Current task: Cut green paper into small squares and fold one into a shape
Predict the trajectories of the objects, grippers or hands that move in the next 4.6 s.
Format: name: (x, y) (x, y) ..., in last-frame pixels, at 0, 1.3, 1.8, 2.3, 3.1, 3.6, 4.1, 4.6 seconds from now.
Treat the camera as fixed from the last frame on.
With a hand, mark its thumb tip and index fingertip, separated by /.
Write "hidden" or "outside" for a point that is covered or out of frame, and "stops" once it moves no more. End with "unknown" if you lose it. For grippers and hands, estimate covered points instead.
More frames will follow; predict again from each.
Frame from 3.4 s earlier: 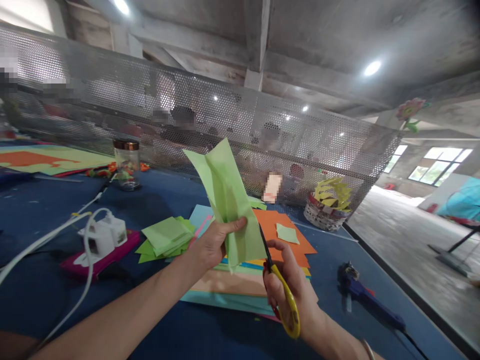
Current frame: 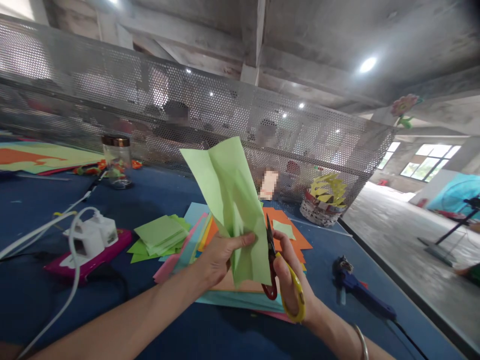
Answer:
large light green paper sheet: (235, 208) (243, 224) (244, 226) (245, 228) stops
scissors with red and yellow handles: (278, 268) (280, 264) (280, 260) (280, 257) hidden hidden (281, 253) (282, 255)
left hand: (257, 236)/(255, 229) (262, 245)/(264, 239) (264, 246)/(266, 241) (264, 248)/(268, 245) (268, 252)/(270, 245) (267, 252)/(271, 247) (266, 251)/(269, 249) (267, 254)/(264, 246)

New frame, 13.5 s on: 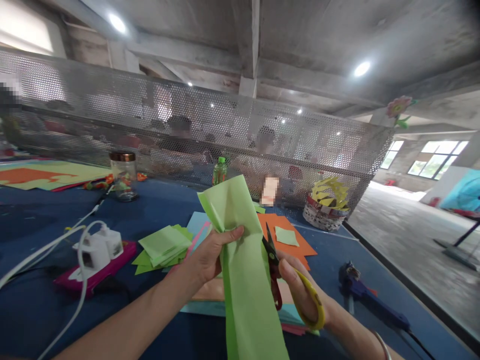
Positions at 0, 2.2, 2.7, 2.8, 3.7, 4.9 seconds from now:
large light green paper sheet: (245, 268) (257, 283) (261, 289) (261, 289) stops
scissors with red and yellow handles: hidden (280, 263) (281, 261) (281, 261) (282, 255) (285, 255)
left hand: (247, 230)/(249, 228) (261, 249)/(260, 248) (264, 263)/(266, 251) (265, 264)/(267, 252) (266, 260)/(266, 258) (270, 264)/(267, 258)

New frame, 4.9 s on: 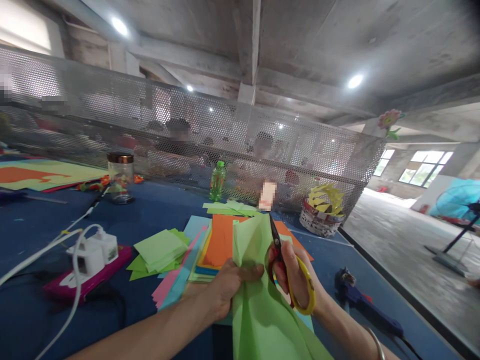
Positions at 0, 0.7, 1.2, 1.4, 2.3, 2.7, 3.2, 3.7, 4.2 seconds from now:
large light green paper sheet: (261, 299) (260, 300) (262, 295) (258, 289) (258, 290) (250, 282) (275, 255) (278, 253) (273, 262)
scissors with red and yellow handles: (283, 260) (285, 259) (301, 248) (293, 256) (282, 259) (289, 250) (314, 239) (315, 237) (312, 246)
narrow light green paper strip: hidden hidden hidden hidden hidden hidden (245, 180) (235, 191) (213, 213)
left hand: (268, 270)/(266, 263) (269, 272)/(265, 263) (265, 269)/(264, 264) (258, 256)/(261, 255) (253, 248)/(257, 243) (238, 230)/(244, 237) (237, 190)/(236, 186) unknown
right hand: (283, 241)/(271, 265) (285, 239)/(273, 263) (285, 231)/(286, 241) (274, 252)/(279, 258) (265, 257)/(274, 267) (272, 252)/(272, 247) (296, 235)/(296, 235) (297, 233)/(297, 234) (293, 240)/(289, 232)

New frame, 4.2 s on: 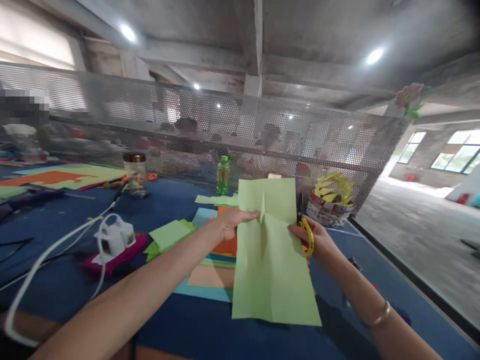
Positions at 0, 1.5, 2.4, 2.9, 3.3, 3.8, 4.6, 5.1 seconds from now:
large light green paper sheet: (271, 248) (255, 269) (243, 233) (236, 225) (240, 224) (266, 192) (252, 286) (250, 282)
scissors with red and yellow handles: (306, 232) (279, 238) (290, 242) (284, 259) (284, 259) (284, 259) (294, 249) (305, 245)
left hand: (263, 215)/(263, 213) (250, 224)/(253, 222) (235, 210)/(231, 206) (229, 207)/(224, 201) (234, 204)/(232, 199) (240, 230)/(241, 223) (172, 281)/(208, 271) (194, 289)/(226, 278)
right hand: (290, 227)/(288, 221) (271, 242)/(271, 231) (291, 245)/(291, 242) (268, 275)/(246, 247) (274, 230)/(282, 200) (280, 155)/(284, 149) (306, 262)/(298, 249) (278, 288)/(274, 257)

